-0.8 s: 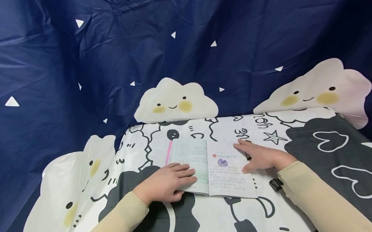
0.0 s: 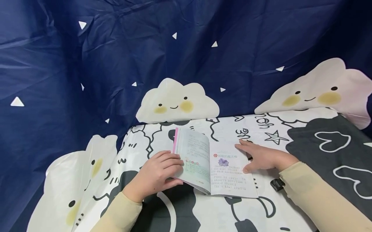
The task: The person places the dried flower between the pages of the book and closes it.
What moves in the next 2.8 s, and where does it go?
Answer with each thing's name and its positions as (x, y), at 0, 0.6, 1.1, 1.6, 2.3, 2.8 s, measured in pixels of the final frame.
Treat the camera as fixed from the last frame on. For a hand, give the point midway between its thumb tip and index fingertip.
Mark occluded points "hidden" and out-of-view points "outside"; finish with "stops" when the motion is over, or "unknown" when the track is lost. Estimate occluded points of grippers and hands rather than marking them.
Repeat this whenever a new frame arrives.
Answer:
pink-covered paperback book: (213, 166) (215, 166) (220, 165) (225, 165) (229, 164) (230, 164)
left hand: (187, 175) (193, 173) (204, 172) (216, 172) (240, 176) (249, 184)
right hand: (243, 158) (244, 158) (243, 156) (237, 139) (231, 136) (241, 146)

